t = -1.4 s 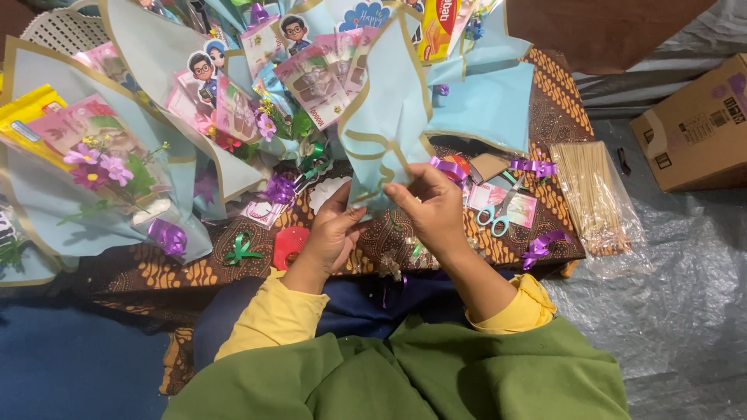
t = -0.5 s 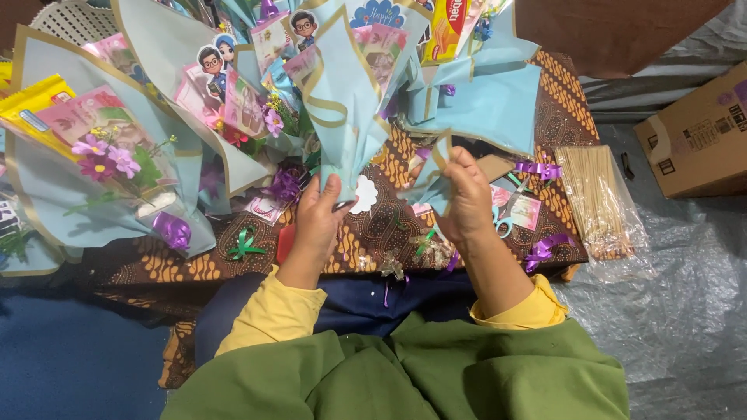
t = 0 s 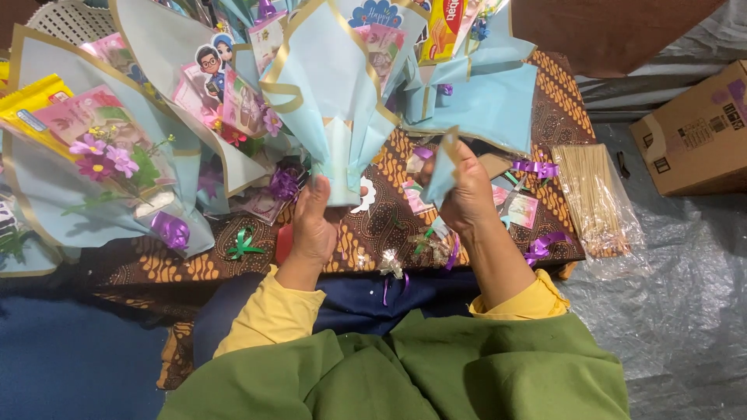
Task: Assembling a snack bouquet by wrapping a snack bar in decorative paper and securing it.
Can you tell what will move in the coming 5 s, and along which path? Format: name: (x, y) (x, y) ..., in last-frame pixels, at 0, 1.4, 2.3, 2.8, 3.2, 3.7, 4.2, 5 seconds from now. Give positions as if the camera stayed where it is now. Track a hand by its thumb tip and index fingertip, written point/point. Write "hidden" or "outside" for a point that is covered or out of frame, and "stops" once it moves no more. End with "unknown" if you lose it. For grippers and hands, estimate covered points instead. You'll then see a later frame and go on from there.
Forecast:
light blue wrapping sheet with gold border: (331, 99) (385, 119) (369, 114) (358, 116) (353, 117) (369, 116) (341, 112) (352, 109)
cardboard-covered foam block: (337, 138) (385, 163) (374, 165) (368, 165) (362, 159) (356, 157) (350, 156) (361, 158)
small blue paper scrap: (441, 170) hidden hidden hidden hidden (429, 181) hidden hidden
left hand: (318, 174)/(338, 166) (372, 206)/(370, 173) (331, 190)/(353, 169) (329, 181)/(358, 170) (327, 179)/(350, 166) (337, 178)/(360, 168) (305, 167)/(326, 161) (362, 191)/(347, 171)
right hand: (446, 154)/(442, 151) (397, 172)/(401, 166) (365, 197)/(371, 191) (374, 202)/(380, 203) (369, 197)/(366, 167) (356, 208)/(364, 206) (369, 209)/(381, 207) (382, 185)/(380, 176)

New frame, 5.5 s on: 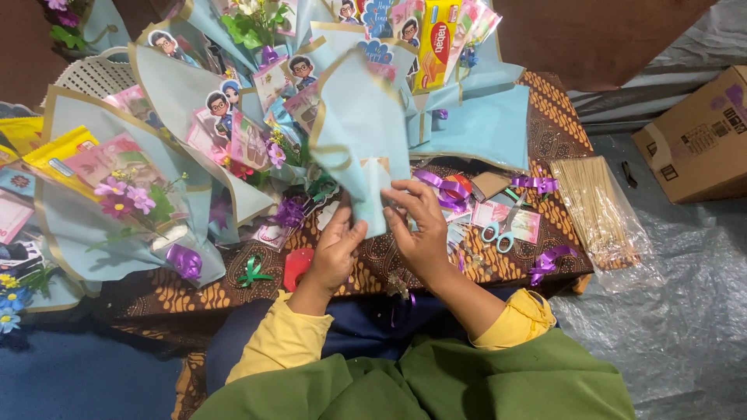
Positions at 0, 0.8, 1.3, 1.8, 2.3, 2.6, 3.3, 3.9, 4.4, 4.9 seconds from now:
light blue wrapping sheet with gold border: (362, 134) (368, 148) (362, 128) (381, 143) (383, 161) (377, 162) (363, 163) (374, 145) (376, 141) (383, 138)
cardboard-covered foam block: (373, 175) (372, 175) (371, 175) (385, 189) (391, 202) (391, 201) (387, 186) (393, 179) (401, 176) (408, 168)
left hand: (362, 221)/(365, 186) (368, 219)/(354, 182) (358, 225)/(363, 198) (354, 211)/(364, 201) (344, 208)/(362, 204) (352, 202)/(354, 200) (331, 200)/(338, 207) (329, 197)/(328, 202) (329, 193)/(328, 203) (308, 191)/(333, 186)
right hand: (385, 206)/(383, 192) (371, 218)/(382, 216) (367, 223)/(365, 205) (395, 195)/(405, 166) (378, 218)/(385, 190) (382, 213)/(387, 188) (381, 203)/(422, 147) (391, 197)/(399, 167) (402, 198)/(407, 172) (410, 186)/(414, 164)

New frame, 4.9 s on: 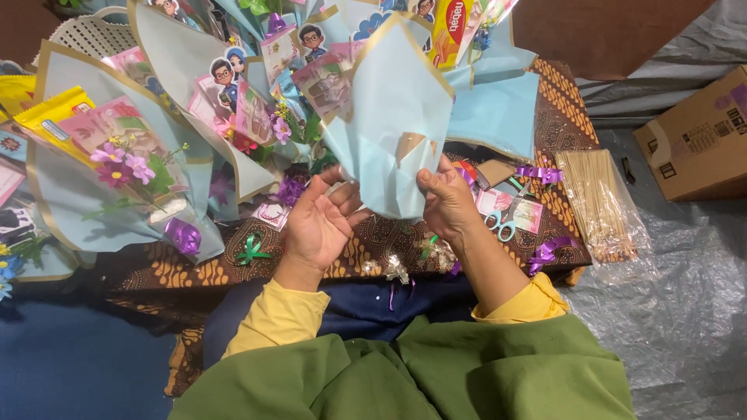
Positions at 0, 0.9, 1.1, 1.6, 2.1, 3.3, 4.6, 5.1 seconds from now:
light blue wrapping sheet with gold border: (391, 123) (367, 128) (358, 128) (333, 125) (349, 134) (353, 127) (356, 124) (356, 120)
left hand: (313, 173)/(340, 169) (349, 207)/(357, 177) (349, 223)/(361, 187) (360, 203)/(354, 186) (368, 195)/(369, 191) (335, 190)/(328, 177) (359, 200)/(333, 168) (350, 194)/(324, 166)
right hand: (418, 173)/(421, 151) (391, 216)/(397, 159) (368, 227)/(361, 193) (414, 179)/(409, 157) (395, 193)/(393, 181) (413, 202)/(420, 200) (409, 187)/(415, 185) (404, 188)/(409, 183)

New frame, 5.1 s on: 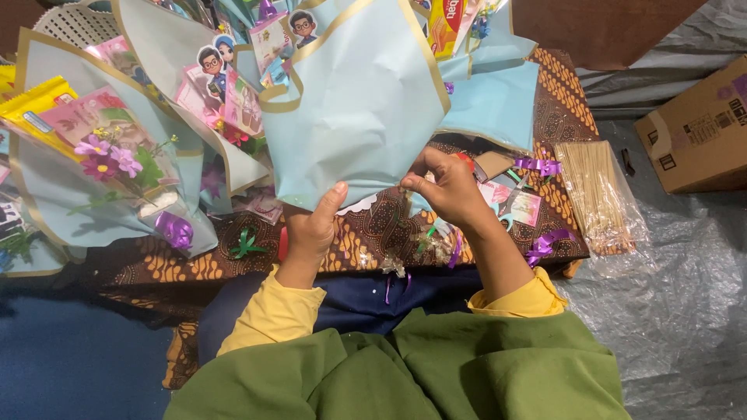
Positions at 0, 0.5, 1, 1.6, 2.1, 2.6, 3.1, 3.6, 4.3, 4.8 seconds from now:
light blue wrapping sheet with gold border: (350, 111) (315, 96) (338, 111) (377, 156) (404, 151) (399, 159) (379, 177) (378, 170) (369, 157) (313, 127)
left hand: (345, 187)/(318, 158) (315, 169)/(308, 159) (334, 183)/(320, 159) (366, 204)/(354, 158) (382, 226)/(371, 176) (391, 219)/(381, 215) (386, 217)/(381, 227) (368, 195)/(368, 190) (314, 180)/(323, 184) (321, 175)/(249, 158)
right hand: (400, 181)/(404, 176) (421, 178)/(424, 170) (376, 243)/(381, 238) (378, 197)/(371, 185) (374, 202)/(359, 203) (378, 205)/(368, 211) (382, 194)/(384, 197) (385, 194)/(382, 193) (388, 192)/(390, 194) (428, 158)/(435, 152)

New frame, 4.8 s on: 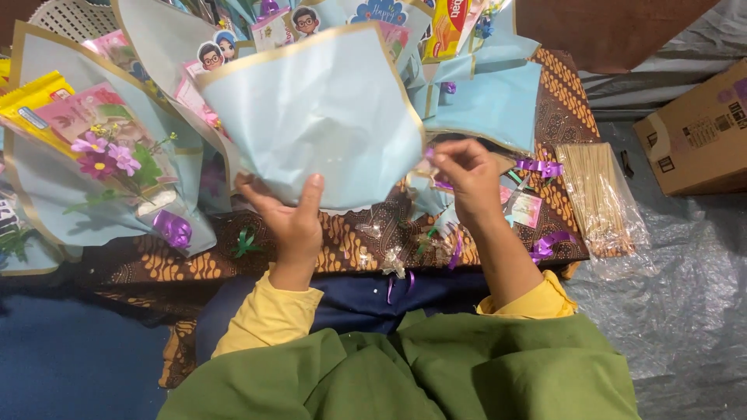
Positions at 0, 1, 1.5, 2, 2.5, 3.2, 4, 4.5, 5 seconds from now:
light blue wrapping sheet with gold border: (317, 123) (325, 130) (353, 138) (384, 151) (345, 135) (395, 144) (398, 111) (374, 117) (384, 122)
cardboard-covered foam block: hidden hidden hidden hidden hidden (378, 160) (389, 163) (397, 155) (392, 156)
left hand: (324, 172)/(252, 152) (325, 173)/(282, 158) (362, 192)/(351, 173) (367, 201)/(389, 183) (339, 182)/(317, 170) (377, 208)/(382, 216) (338, 177)/(320, 152) (298, 166)/(317, 171) (384, 195)/(367, 178)
right hand: (431, 157)/(439, 151) (388, 205)/(390, 194) (427, 158)/(423, 152) (406, 181)/(404, 186) (415, 186)/(417, 183) (403, 238)/(398, 216) (395, 194)/(397, 174) (401, 185)/(407, 163) (394, 187)/(411, 161)

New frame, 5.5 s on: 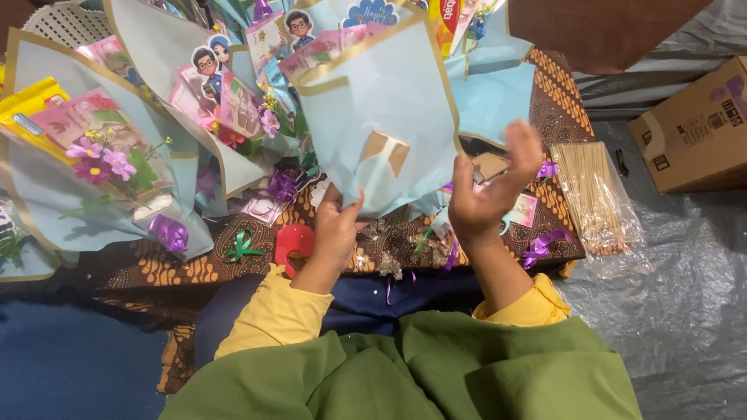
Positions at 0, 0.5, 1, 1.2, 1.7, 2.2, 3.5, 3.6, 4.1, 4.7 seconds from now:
light blue wrapping sheet with gold border: (379, 117) (442, 148) (401, 144) (406, 144) (426, 146) (424, 140) (388, 133) (394, 134) (332, 110) (333, 114)
cardboard-covered foam block: (382, 157) (397, 164) (413, 171) (410, 168) (406, 190) (405, 200) (391, 182) (389, 183) (344, 159) (347, 161)
left hand: (359, 188)/(358, 178) (399, 231)/(391, 210) (381, 198)/(383, 200) (399, 210)/(388, 199) (412, 240)/(393, 201) (401, 248)/(392, 194) (396, 227)/(379, 215) (395, 221)/(379, 209) (360, 194)/(338, 175) (357, 205)/(344, 188)
right hand: (461, 150)/(509, 126) (374, 215)/(375, 215) (409, 174)/(407, 148) (415, 172)/(413, 148) (412, 178)/(411, 158) (407, 178)/(407, 156) (448, 151)/(505, 101) (461, 153)/(471, 150) (538, 120)/(507, 119) (428, 162)/(434, 154)

